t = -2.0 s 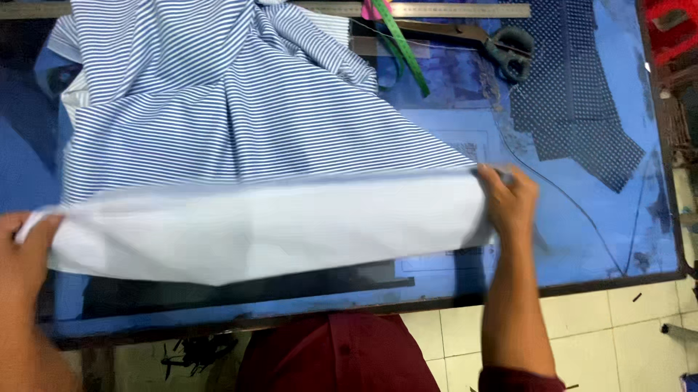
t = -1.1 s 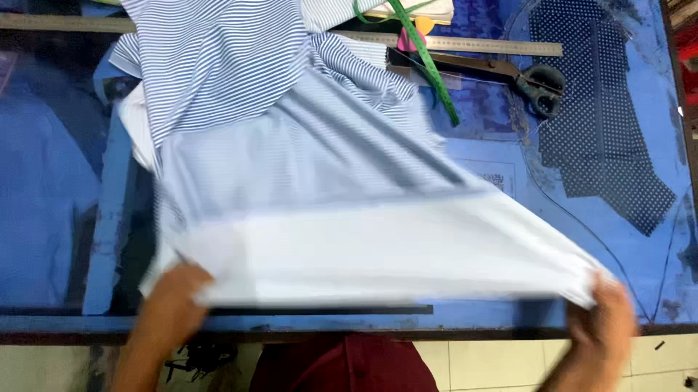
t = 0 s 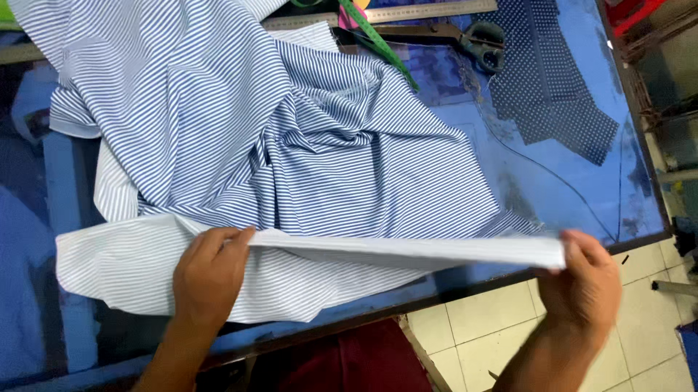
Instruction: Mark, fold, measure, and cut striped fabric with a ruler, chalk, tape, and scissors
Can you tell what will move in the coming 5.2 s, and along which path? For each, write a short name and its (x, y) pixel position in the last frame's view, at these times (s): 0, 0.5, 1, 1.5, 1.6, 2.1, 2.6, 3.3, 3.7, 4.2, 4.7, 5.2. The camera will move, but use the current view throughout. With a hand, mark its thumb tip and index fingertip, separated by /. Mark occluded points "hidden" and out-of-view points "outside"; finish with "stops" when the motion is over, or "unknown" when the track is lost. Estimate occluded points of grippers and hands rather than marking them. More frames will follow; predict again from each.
blue and white striped fabric: (267, 169) (366, 75) (326, 174) (329, 155) (333, 146) (316, 121) (334, 113) (317, 116) (311, 127) (343, 145) (443, 152) (518, 161)
right hand: (556, 250)/(558, 227) (617, 80)/(614, 71) (494, 230)/(485, 222) (478, 187)/(479, 183) (498, 184)/(497, 181) (450, 105)/(453, 101) (471, 92)/(474, 88) (498, 153)/(507, 149) (479, 187)/(489, 181) (516, 222)/(537, 201) (538, 235)/(547, 211) (595, 234)/(588, 212)

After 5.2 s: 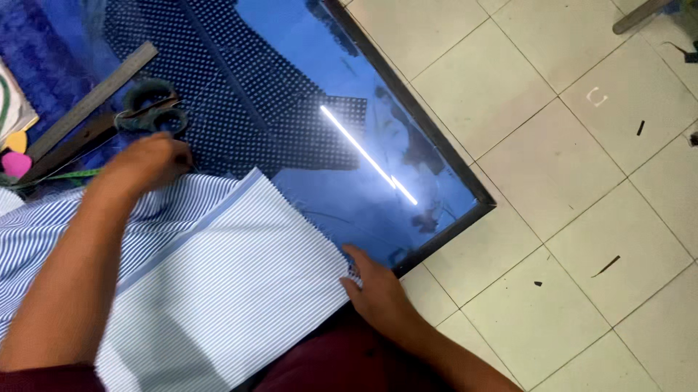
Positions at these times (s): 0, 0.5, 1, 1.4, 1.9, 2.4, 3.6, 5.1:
blue and white striped fabric: (174, 272) (176, 277) (254, 199) (238, 187) (206, 224) (191, 260) (167, 248) (145, 263)
left hand: (186, 170)/(190, 170) (200, 192)/(196, 194) (316, 72)/(323, 72) (302, 170)/(293, 136) (216, 360)/(210, 332) outside/(204, 374) (140, 226)/(124, 217) (122, 274)/(127, 274)
right hand: (344, 279)/(344, 245) (356, 260)/(355, 229) (416, 206)/(430, 174) (447, 179)/(462, 166) (435, 200)/(460, 190) (437, 210)/(454, 209) (324, 66)/(310, 57) (339, 102)/(342, 94)

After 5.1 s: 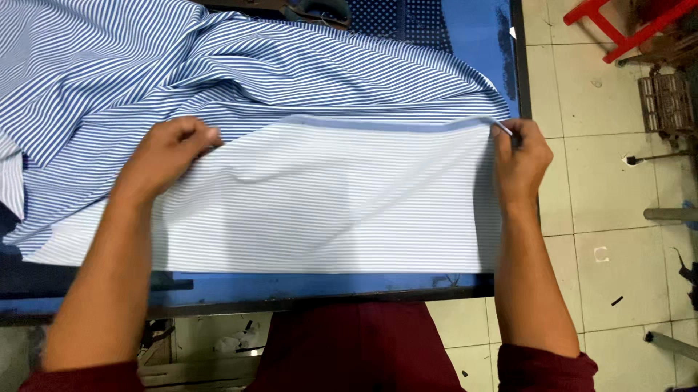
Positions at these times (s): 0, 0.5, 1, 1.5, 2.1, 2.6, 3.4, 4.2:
blue and white striped fabric: (251, 147) (241, 146) (247, 150) (261, 157) (269, 157) (268, 151) (260, 149) (275, 168)
left hand: (221, 143)/(221, 145) (259, 188)/(258, 175) (219, 106)/(210, 98) (253, 234)/(242, 193) (254, 212)/(240, 192) (223, 143)/(216, 141) (239, 135)/(216, 99) (303, 259)/(283, 213)
right hand: (496, 131)/(504, 127) (374, 213)/(409, 171) (376, 214)/(410, 170) (404, 220)/(440, 177) (448, 176)/(475, 143) (476, 132)/(488, 126) (392, 150)/(410, 107) (402, 251)/(420, 201)

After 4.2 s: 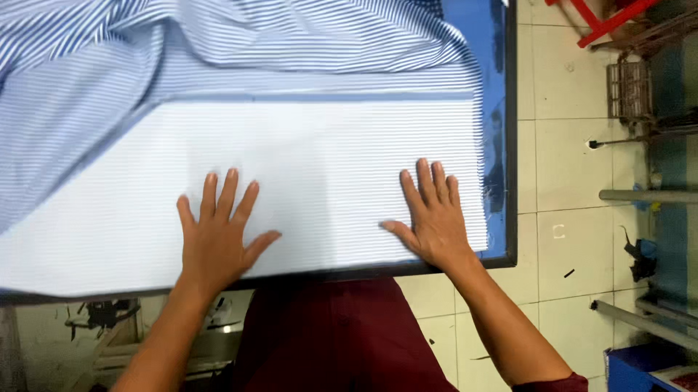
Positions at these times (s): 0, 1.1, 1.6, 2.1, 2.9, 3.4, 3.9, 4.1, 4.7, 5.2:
blue and white striped fabric: (245, 131) (254, 142) (240, 137) (232, 125) (242, 142) (227, 145) (264, 130) (260, 126) (222, 144) (222, 134)
left hand: (277, 232)/(256, 183) (205, 104)/(192, 102) (186, 101)/(151, 66) (191, 105)/(171, 82) (225, 189)/(193, 151) (198, 193)/(162, 153) (302, 200)/(286, 156) (304, 203)/(285, 157) (200, 200)/(166, 158) (201, 200)/(165, 158)
right hand: (382, 224)/(402, 173) (453, 95)/(464, 84) (383, 133)/(403, 84) (362, 138)/(384, 91) (373, 208)/(403, 162) (377, 198)/(405, 149) (322, 211)/(349, 161) (380, 196)/(417, 155) (377, 191)/(416, 145) (376, 191)/(416, 147)

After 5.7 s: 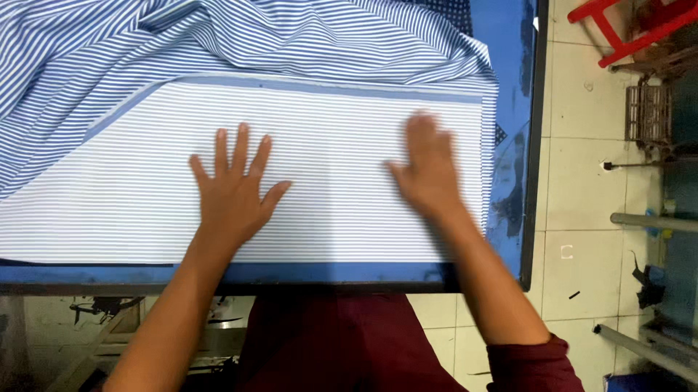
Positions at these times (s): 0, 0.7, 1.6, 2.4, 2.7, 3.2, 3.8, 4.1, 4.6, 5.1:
blue and white striped fabric: (256, 120) (223, 111) (233, 118) (192, 122) (182, 119) (209, 146) (246, 168) (248, 168) (242, 168) (227, 170)
left hand: (288, 182)/(266, 138) (314, 90)/(308, 59) (220, 110)/(213, 97) (107, 117)/(103, 112) (86, 53)/(96, 57) (193, 201)/(186, 183) (209, 235)/(196, 222) (209, 234)/(199, 234) (171, 251)/(165, 251) (70, 249)/(65, 265)
right hand: (386, 167)/(406, 122) (407, 88)/(403, 76) (386, 116)/(382, 99) (178, 165)/(166, 100) (179, 168)/(169, 93) (273, 174)/(281, 153) (398, 223)/(402, 209) (359, 226)/(359, 215) (236, 247)/(234, 249) (169, 271)/(148, 235)

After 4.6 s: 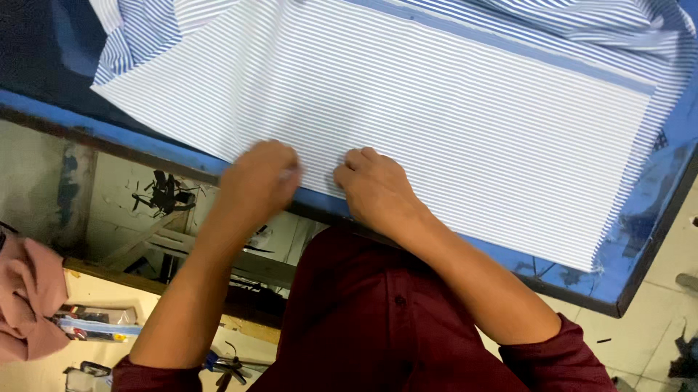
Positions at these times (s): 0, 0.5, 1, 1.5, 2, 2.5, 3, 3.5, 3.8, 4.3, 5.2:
blue and white striped fabric: (382, 98) (370, 95) (359, 99) (412, 113) (439, 120) (448, 102) (465, 116) (449, 102) (422, 97) (449, 99) (428, 111)
left hand: (290, 162)/(285, 161) (200, 133)/(192, 147) (296, 141)/(293, 133) (410, 178)/(407, 123) (374, 147)/(371, 86) (406, 49)/(411, 18) (414, 32)/(405, 24) (434, 170)/(436, 108) (420, 194)/(421, 141) (453, 192)/(470, 153) (415, 148)/(414, 100)
right hand: (349, 178)/(344, 180) (288, 180)/(280, 139) (327, 171)/(320, 136) (481, 210)/(481, 201) (532, 198)/(584, 172) (663, 124)/(675, 130) (655, 123)/(673, 140) (561, 181)/(628, 155) (503, 211)/(557, 178) (472, 201)/(517, 169) (554, 166)/(610, 127)

